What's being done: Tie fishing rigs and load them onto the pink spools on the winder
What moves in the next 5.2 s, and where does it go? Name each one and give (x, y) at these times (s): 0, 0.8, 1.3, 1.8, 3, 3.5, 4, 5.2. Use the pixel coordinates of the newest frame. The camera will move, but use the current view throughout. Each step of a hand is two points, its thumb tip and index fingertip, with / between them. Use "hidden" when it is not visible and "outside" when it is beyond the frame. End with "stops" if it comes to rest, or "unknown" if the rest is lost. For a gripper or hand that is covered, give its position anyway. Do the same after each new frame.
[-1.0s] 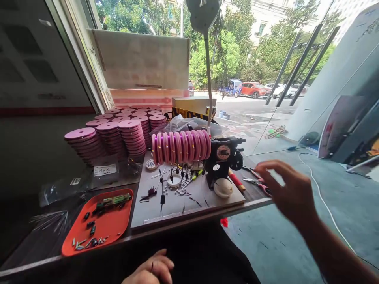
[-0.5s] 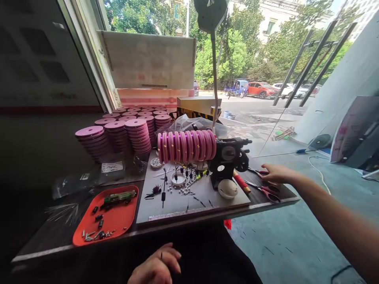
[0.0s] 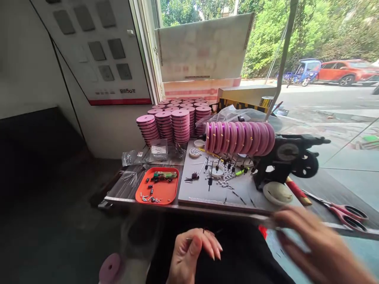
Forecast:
pink-handled pliers: (268, 222) (273, 232) (308, 206) (332, 189) stops
red tube with yellow cap: (298, 192) (298, 192) (298, 192) (210, 205) (235, 201) (301, 192) stops
pink-handled scissors: (338, 211) (338, 211) (338, 211) (338, 211) (338, 211) (329, 201) hidden (222, 236)
left hand: (198, 237)/(217, 263) (201, 240)/(210, 258) unknown
right hand: (291, 229)/(282, 225) (278, 238)/(262, 216) (299, 175)/(298, 179) (238, 215)/(219, 197) (235, 197)/(234, 181) (348, 207)/(350, 221) unknown

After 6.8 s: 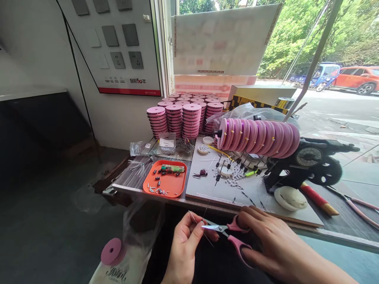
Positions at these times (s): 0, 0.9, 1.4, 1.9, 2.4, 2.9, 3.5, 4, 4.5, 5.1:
pink-handled scissors: (230, 232) (229, 231) (286, 218) (335, 207) (329, 207) (340, 210) stops
thin clear tube with black piece: (201, 229) (202, 230) (205, 227) (208, 224) (211, 221) hidden hidden (208, 181) stops
left hand: (205, 221)/(205, 226) (204, 220)/(204, 225) (206, 219)/(210, 220) (212, 214)/(212, 218) (215, 212)/(214, 217) (210, 228)/(212, 222) (215, 177)/(214, 178) (188, 258)/(189, 264) (200, 175)/(201, 176) (212, 211)/(208, 207)
right hand: (244, 245)/(240, 235) (240, 240)/(244, 245) unknown

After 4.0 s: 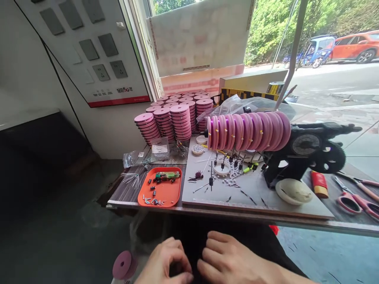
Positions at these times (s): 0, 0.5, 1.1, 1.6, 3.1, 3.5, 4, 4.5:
thin black rig piece: hidden hidden (206, 221) (206, 226) (202, 236) (202, 238) (204, 239) (204, 241)
left hand: (189, 276)/(190, 283) (195, 181)/(196, 182) (208, 222)/(204, 217) (207, 222)/(206, 221) (201, 236)/(203, 240) (202, 239)/(203, 241) (202, 239)/(202, 243) (202, 238)/(201, 243)
right hand: (200, 266)/(202, 268) (206, 245)/(206, 254) (225, 183)/(220, 180) (217, 180)/(216, 180) (208, 235)/(205, 242) (207, 237)/(204, 244) (211, 227)/(208, 233) (217, 177)/(217, 180)

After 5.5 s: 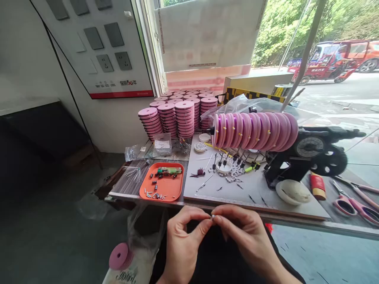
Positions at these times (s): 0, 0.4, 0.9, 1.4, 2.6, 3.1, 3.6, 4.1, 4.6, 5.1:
small white bead: (213, 217) (211, 219) (209, 224) (207, 224) (209, 230) (208, 236) (208, 220) (205, 221) (205, 221) hidden
thin black rig piece: (211, 219) (209, 220) (207, 225) (205, 226) hidden hidden (206, 221) (204, 223) (204, 223) (202, 220)
left hand: (212, 221)/(211, 222) (214, 223)/(213, 225) (207, 226)/(208, 231) (207, 226)/(207, 231) (208, 229)/(205, 221) (206, 224)/(205, 223) (207, 222)/(204, 221) (205, 224)/(205, 227) (204, 223)/(205, 226) (203, 219)/(201, 223)
right hand: (213, 218)/(211, 217) (212, 219)/(210, 220) (210, 223)/(208, 227) (208, 223)/(206, 227) (212, 229)/(209, 232) (223, 251)/(210, 244) (211, 221)/(209, 224) (207, 219)/(206, 222) (207, 220)/(206, 224) (218, 193)/(215, 196)

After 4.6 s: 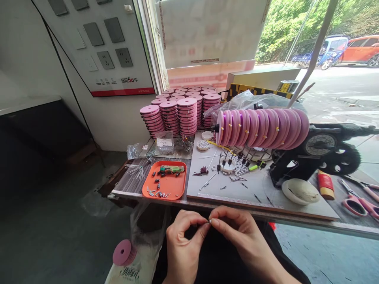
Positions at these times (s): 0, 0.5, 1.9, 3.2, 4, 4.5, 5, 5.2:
left hand: (208, 223)/(209, 226) (207, 218)/(205, 222) (213, 223)/(213, 225) (212, 225)/(213, 227) (209, 225)/(213, 228) (210, 225)/(213, 229) stops
right hand: (212, 220)/(211, 224) (222, 192)/(219, 195) (216, 221)/(210, 227) (218, 224)/(214, 230) (217, 223)/(213, 230) (219, 222)/(216, 227) (216, 222)/(215, 232) (216, 221)/(214, 229)

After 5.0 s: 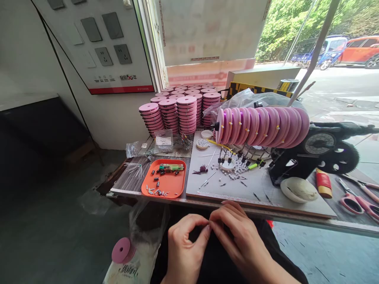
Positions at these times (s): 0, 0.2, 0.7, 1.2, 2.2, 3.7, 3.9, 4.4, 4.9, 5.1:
thin black rig piece: (210, 222) (210, 222) (211, 223) (209, 226) (204, 231) (206, 218) stops
small metal swivel: hidden hidden hidden hidden hidden hidden (192, 204) (197, 214) stops
left hand: (210, 224)/(213, 229) (210, 224)/(213, 229) (210, 224)/(213, 229) (208, 224)/(212, 227) (203, 228)/(200, 241) (176, 187)/(178, 191) (193, 200)/(188, 202) (200, 216)/(188, 209) stops
right hand: (216, 220)/(215, 230) (215, 219)/(213, 227) (217, 217)/(214, 228) (213, 220)/(212, 229) (207, 230)/(209, 239) (211, 218)/(210, 226) (215, 216)/(212, 222) (213, 217)/(209, 223) stops

